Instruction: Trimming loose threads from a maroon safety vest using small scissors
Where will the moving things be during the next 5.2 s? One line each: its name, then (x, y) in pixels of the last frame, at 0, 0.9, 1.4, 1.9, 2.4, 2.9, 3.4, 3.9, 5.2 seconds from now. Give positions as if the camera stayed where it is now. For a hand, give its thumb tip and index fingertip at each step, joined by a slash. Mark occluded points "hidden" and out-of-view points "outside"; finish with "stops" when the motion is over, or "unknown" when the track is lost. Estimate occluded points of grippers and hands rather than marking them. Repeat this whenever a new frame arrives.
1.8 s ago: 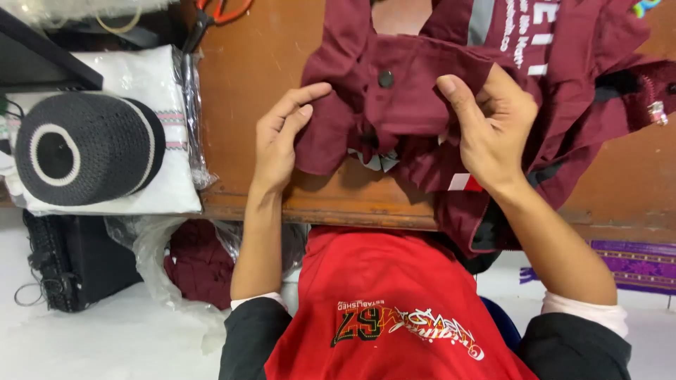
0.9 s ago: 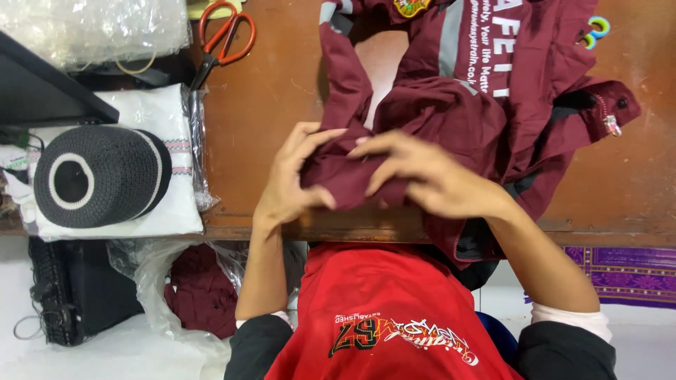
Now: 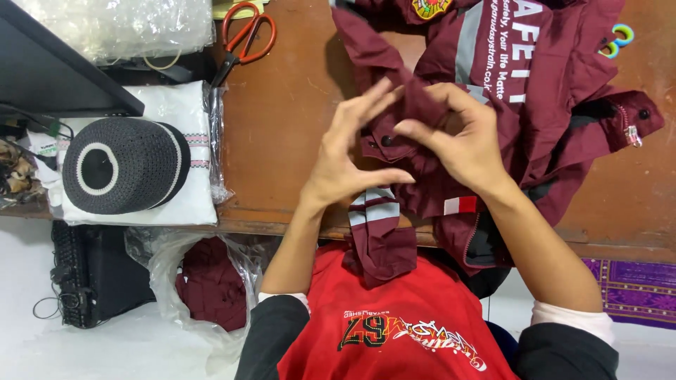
maroon safety jacket: (481, 116) (465, 108) (467, 105) (474, 107) (472, 98) (461, 100) (466, 89) (467, 106) (470, 106)
left hand: (411, 183)/(382, 87) (369, 158)/(377, 159) (364, 153)/(366, 155) (353, 153)/(369, 150) (370, 152)/(349, 131) (382, 153)/(380, 144) (398, 139)/(388, 146) (385, 147)/(387, 153) (386, 132)/(378, 126)
right hand: (399, 127)/(407, 101) (401, 136)/(402, 136) (487, 57)/(491, 62) (513, 56)/(513, 57) (400, 131)/(399, 118) (406, 129)/(400, 122) (431, 107)/(436, 106) (407, 141)/(399, 140) (414, 134)/(398, 140)

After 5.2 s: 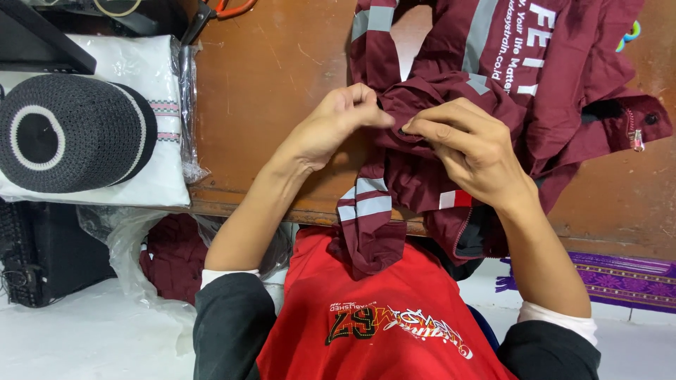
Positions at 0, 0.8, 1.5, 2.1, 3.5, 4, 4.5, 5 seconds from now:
maroon safety jacket: (488, 97) (484, 102) (484, 100) (471, 98) (500, 99) (498, 96) (492, 97) (491, 97)
left hand: (389, 117)/(380, 109) (392, 97)/(391, 99) (394, 125)/(394, 97) (400, 134)/(391, 110) (415, 113)/(423, 106) (405, 106)/(407, 102) (406, 114)/(408, 99) (406, 112)/(408, 110)
right hand: (426, 124)/(408, 130) (407, 129)/(412, 120) (418, 132)/(425, 120) (493, 83)/(495, 80) (427, 113)/(426, 107) (425, 113)/(424, 105) (427, 115)/(425, 105) (421, 116)/(420, 106)

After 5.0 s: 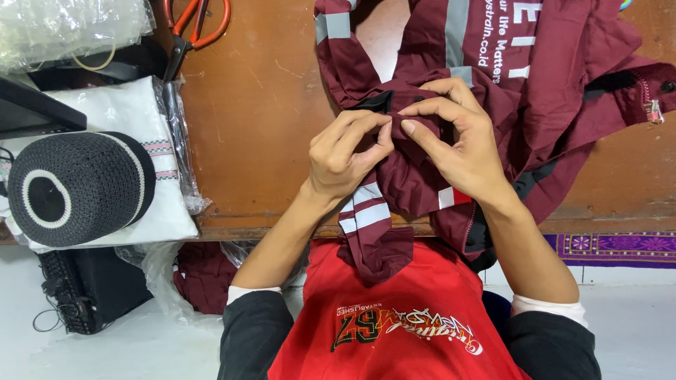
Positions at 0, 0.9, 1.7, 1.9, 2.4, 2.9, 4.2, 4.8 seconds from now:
maroon safety jacket: (477, 93) (493, 107) (476, 106) (472, 106) (467, 104) stops
small blue-handled scissors: (625, 4) outside (576, 89) (555, 125) (410, 166) stops
left hand: (390, 121)/(390, 120) (386, 125)/(384, 122) (387, 120)/(389, 118) (386, 121)/(388, 118) (384, 121)/(385, 118) (383, 121)/(384, 117) (354, 59)/(353, 54) (377, 128)/(377, 117)
right hand: (406, 122)/(404, 111) outside outside (506, 154)/(503, 161) (411, 187)/(413, 210) (408, 190)/(417, 212) (412, 193)/(421, 212) (410, 199)/(403, 200)

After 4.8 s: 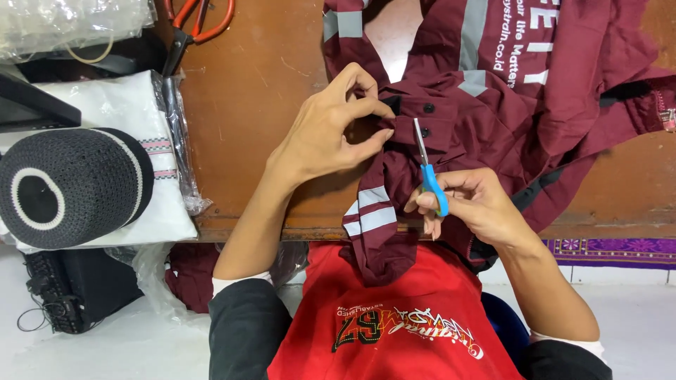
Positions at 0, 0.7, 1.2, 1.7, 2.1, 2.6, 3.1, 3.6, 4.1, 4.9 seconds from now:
small blue-handled scissors: (427, 167) (438, 102) (440, 97) (434, 102) (437, 99) (436, 99) (434, 103) (435, 101) (425, 108) (421, 112)
left hand: (389, 130)/(389, 118) (402, 124)/(410, 115) (405, 124)/(410, 118) (403, 120)/(408, 118) (403, 120)/(405, 121) (358, 75)/(361, 70) outside/(301, 5) (402, 125)/(412, 109) (404, 119)/(410, 115) (402, 124)/(405, 119)
right hand: (419, 202)/(412, 203) (436, 136)/(458, 139) (440, 134)/(453, 138) (435, 137)/(451, 140) (435, 137)/(449, 141) (429, 127)/(452, 142) (428, 133)/(455, 146) (431, 132)/(452, 140) (428, 140)/(442, 142) (423, 142)/(441, 145)

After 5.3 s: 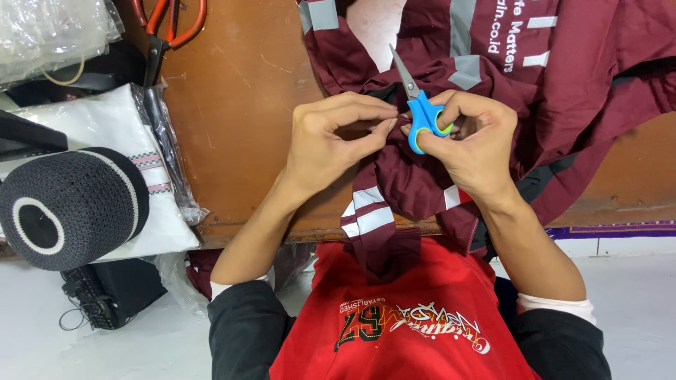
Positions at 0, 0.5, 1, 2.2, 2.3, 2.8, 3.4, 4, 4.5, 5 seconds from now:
small blue-handled scissors: (417, 99) (416, 101) (421, 95) (416, 100) (418, 100) (426, 93) (435, 86) (429, 89) (427, 90) (420, 95)

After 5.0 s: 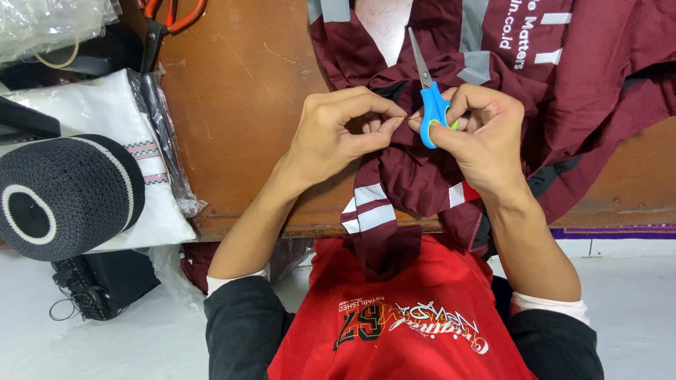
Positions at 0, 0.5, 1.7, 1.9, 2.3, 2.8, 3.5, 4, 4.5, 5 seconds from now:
small blue-handled scissors: (429, 90) (465, 96) (430, 152) (430, 151) (430, 149) (435, 138) (451, 83) (448, 72) (438, 78) (447, 73)
left hand: (400, 120)/(403, 118) (399, 126)/(400, 101) (402, 115)/(395, 85) (402, 115)/(393, 85) (403, 112)/(396, 84) (399, 108)/(395, 82) (402, 117)/(408, 102) (406, 113)/(401, 100) (400, 110)/(398, 108) (393, 112)/(394, 107)
right hand: (424, 128)/(440, 129) (431, 130)/(454, 130) (432, 187)/(435, 195) (433, 186)/(437, 195) (432, 181)/(432, 191) (426, 172)/(433, 184) (424, 116)/(466, 107) (431, 112)/(467, 111) (426, 110)/(460, 115) (432, 112)/(466, 113)

